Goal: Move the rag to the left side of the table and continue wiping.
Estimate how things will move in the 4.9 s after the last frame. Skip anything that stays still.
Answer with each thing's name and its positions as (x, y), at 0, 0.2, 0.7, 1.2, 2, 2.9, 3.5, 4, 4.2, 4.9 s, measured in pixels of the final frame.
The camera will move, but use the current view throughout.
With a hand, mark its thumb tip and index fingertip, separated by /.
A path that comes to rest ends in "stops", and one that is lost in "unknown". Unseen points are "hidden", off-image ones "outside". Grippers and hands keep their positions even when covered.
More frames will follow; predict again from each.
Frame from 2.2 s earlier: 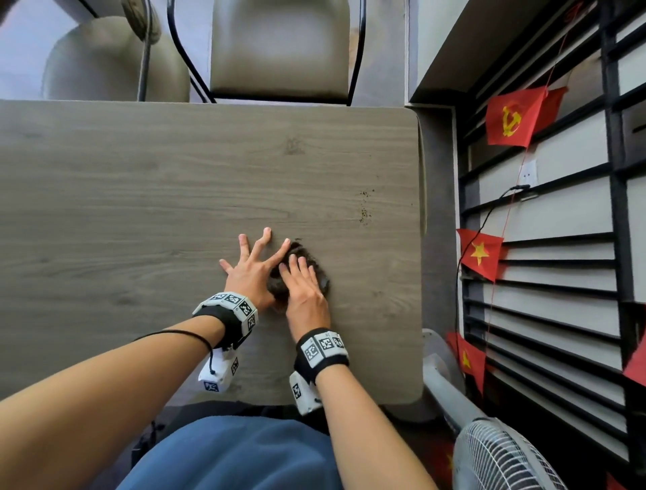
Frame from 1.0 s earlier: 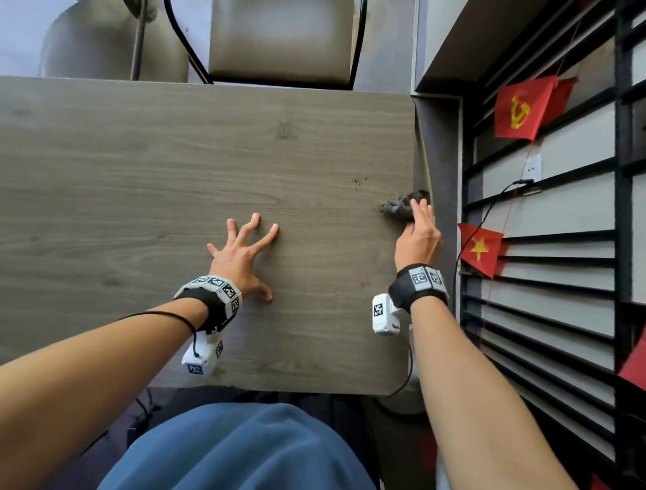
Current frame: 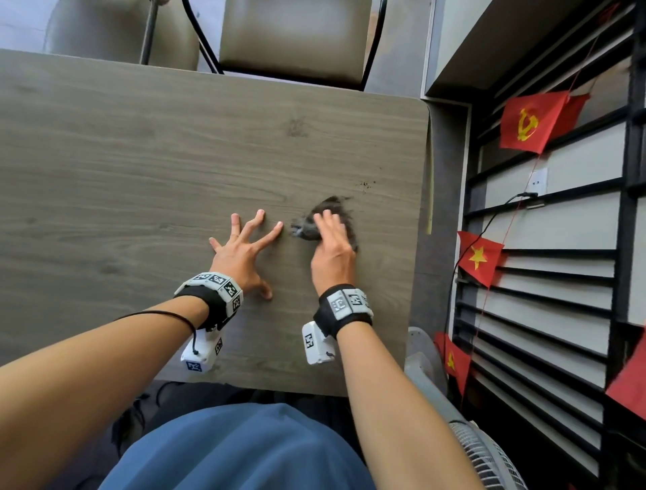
dark gray rag: (326, 221) (316, 216) (410, 188) (291, 211) (298, 185) (304, 173) (373, 162) (334, 156) (399, 157) (331, 165)
left hand: (270, 303)/(280, 229) (271, 303)/(278, 231) (271, 303)/(281, 226) (267, 235)/(265, 208) (286, 226)/(273, 163) (286, 229)/(275, 163) (292, 236)/(274, 159) stops
right hand: (328, 243)/(318, 217) (321, 235)/(305, 213) (419, 207)/(416, 183) (296, 232)/(279, 208) (298, 203)/(286, 178) (316, 192)/(305, 165) (382, 180)/(371, 156) (343, 172)/(326, 150) (409, 176)/(396, 152) (341, 184)/(326, 158)

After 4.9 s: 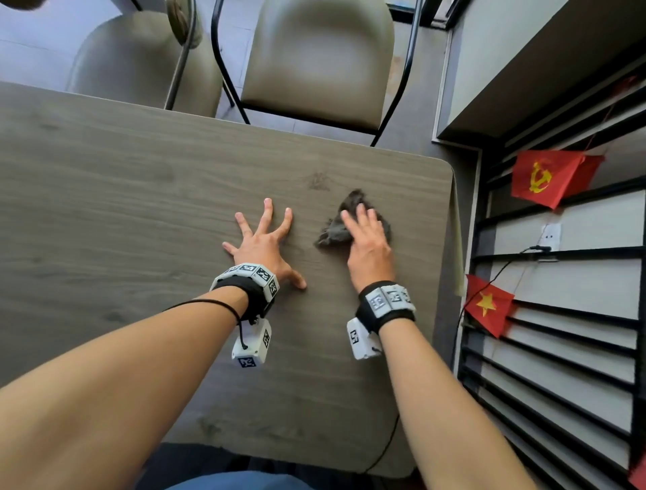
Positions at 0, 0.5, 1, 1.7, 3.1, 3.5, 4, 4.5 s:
dark gray rag: (352, 220) (391, 203) (420, 186) (350, 234) (320, 258) (343, 188) (327, 190) (315, 229)
left hand: (309, 291)/(295, 211) (308, 293)/(294, 212) (310, 292)/(293, 212) (309, 293)/(293, 210) (299, 272)/(292, 212) (309, 292)/(292, 211) (308, 291)/(292, 211) (288, 253)/(288, 195)
right hand: (361, 240)/(347, 213) (400, 226)/(386, 198) (434, 211)/(414, 180) (369, 254)/(341, 226) (326, 287)/(299, 265) (357, 207)/(329, 190) (344, 208)/(335, 174) (312, 242)/(307, 222)

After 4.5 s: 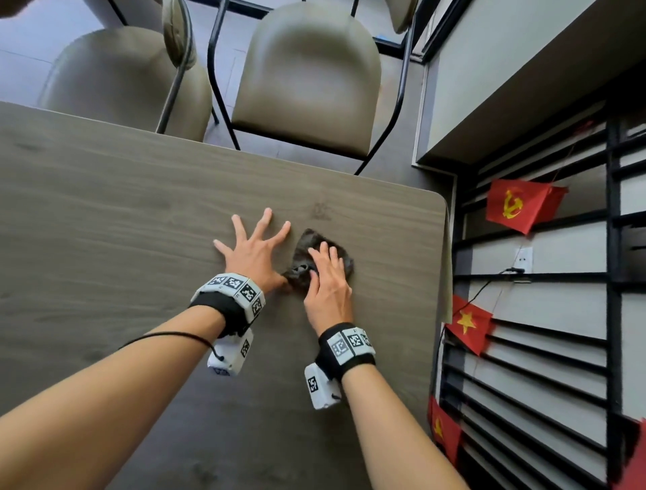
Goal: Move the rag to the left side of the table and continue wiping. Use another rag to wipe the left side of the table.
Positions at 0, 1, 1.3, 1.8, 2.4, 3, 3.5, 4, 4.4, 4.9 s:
dark gray rag: (317, 259) (289, 311) (266, 265) (289, 158) (231, 281) (299, 167) (288, 260) (368, 163) (304, 299) (71, 450)
left hand: (289, 283)/(289, 224) (282, 264)/(287, 224) (246, 253)/(259, 231) (249, 275)/(252, 233) (218, 254)/(230, 228) (250, 290)/(215, 220) (254, 287)/(217, 223) (254, 288)/(219, 222) (242, 349)/(225, 304) (146, 422)/(134, 389)
right hand: (314, 272)/(309, 252) (271, 330)/(266, 309) (259, 276)/(246, 264) (298, 148)/(294, 147) (235, 288)/(218, 277) (310, 154)/(305, 150) (288, 279)/(283, 256) (373, 169)/(370, 156) (305, 294)/(304, 274) (86, 432)/(80, 406)

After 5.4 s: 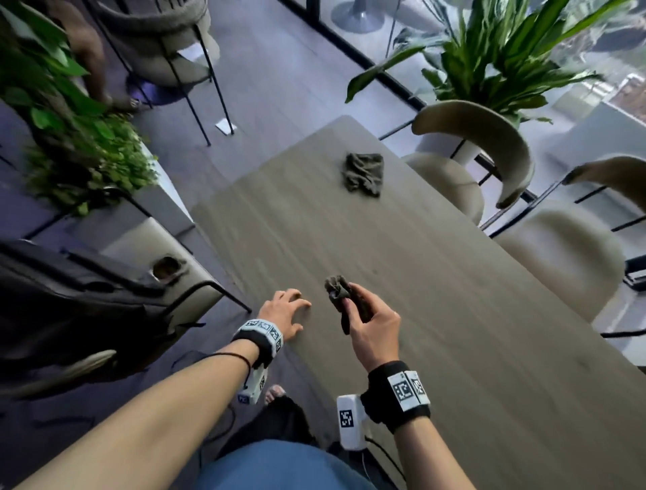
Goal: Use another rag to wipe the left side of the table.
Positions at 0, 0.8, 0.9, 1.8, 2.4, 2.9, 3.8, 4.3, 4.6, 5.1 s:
dark gray rag: (344, 299) (289, 176) (280, 170) (297, 174) stops
olive-brown rag: (363, 174) (363, 174) (363, 174) (358, 209) (347, 231) (341, 163) (354, 132) (336, 138) (366, 137) (364, 139)
left hand: (303, 327)/(310, 304) (294, 252)/(293, 219) (294, 250)/(286, 215) (291, 258)/(296, 220) (301, 224)/(301, 208) (314, 178)/(319, 145) stops
right hand: (346, 301)/(349, 285) (290, 180)/(292, 173) (284, 175)/(284, 167) (362, 222)/(365, 205) (339, 237)/(346, 219) (347, 158)/(343, 148) (349, 136)/(350, 121) (335, 144)/(331, 130) (373, 136)/(369, 121) (370, 147)/(358, 131)

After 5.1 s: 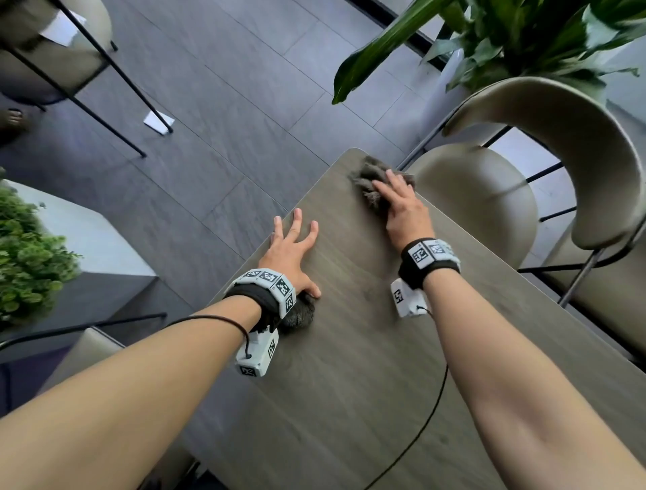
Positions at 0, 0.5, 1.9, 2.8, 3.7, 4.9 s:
olive-brown rag: (381, 183) (327, 218) (407, 197) (419, 203) (445, 228) (383, 277)
left hand: (321, 295)/(317, 222) (321, 293)/(315, 236) (320, 295)/(317, 221) (318, 296)/(316, 223) (320, 296)/(316, 223) (369, 326)/(360, 240)
right hand: (397, 209)/(374, 182) (342, 242)/(317, 214) (427, 214)/(413, 188) (434, 219)/(421, 197) (457, 253)/(444, 225) (393, 310)/(374, 280)

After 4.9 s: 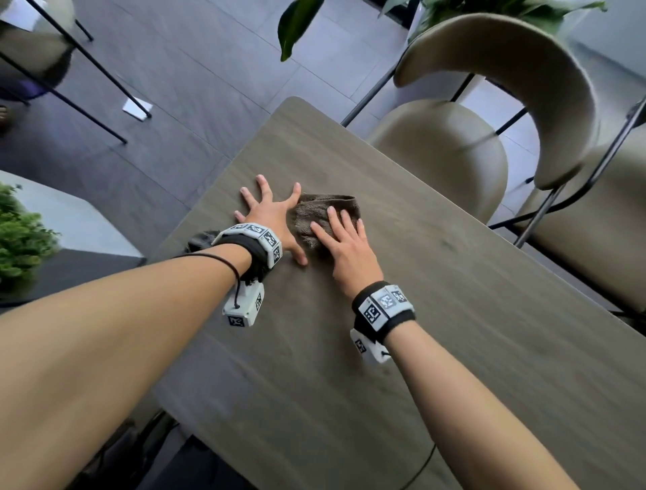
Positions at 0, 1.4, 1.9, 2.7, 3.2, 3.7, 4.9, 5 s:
olive-brown rag: (323, 219) (432, 204) (340, 241) (433, 199) (453, 220) (373, 268) (484, 262) (518, 258)
right hand: (336, 252)/(314, 223) (451, 228)/(425, 204) (363, 264)/(338, 246) (453, 226)/(440, 198) (473, 252)/(451, 225) (395, 299)/(365, 279) (507, 298)/(481, 269) (534, 287)/(513, 259)

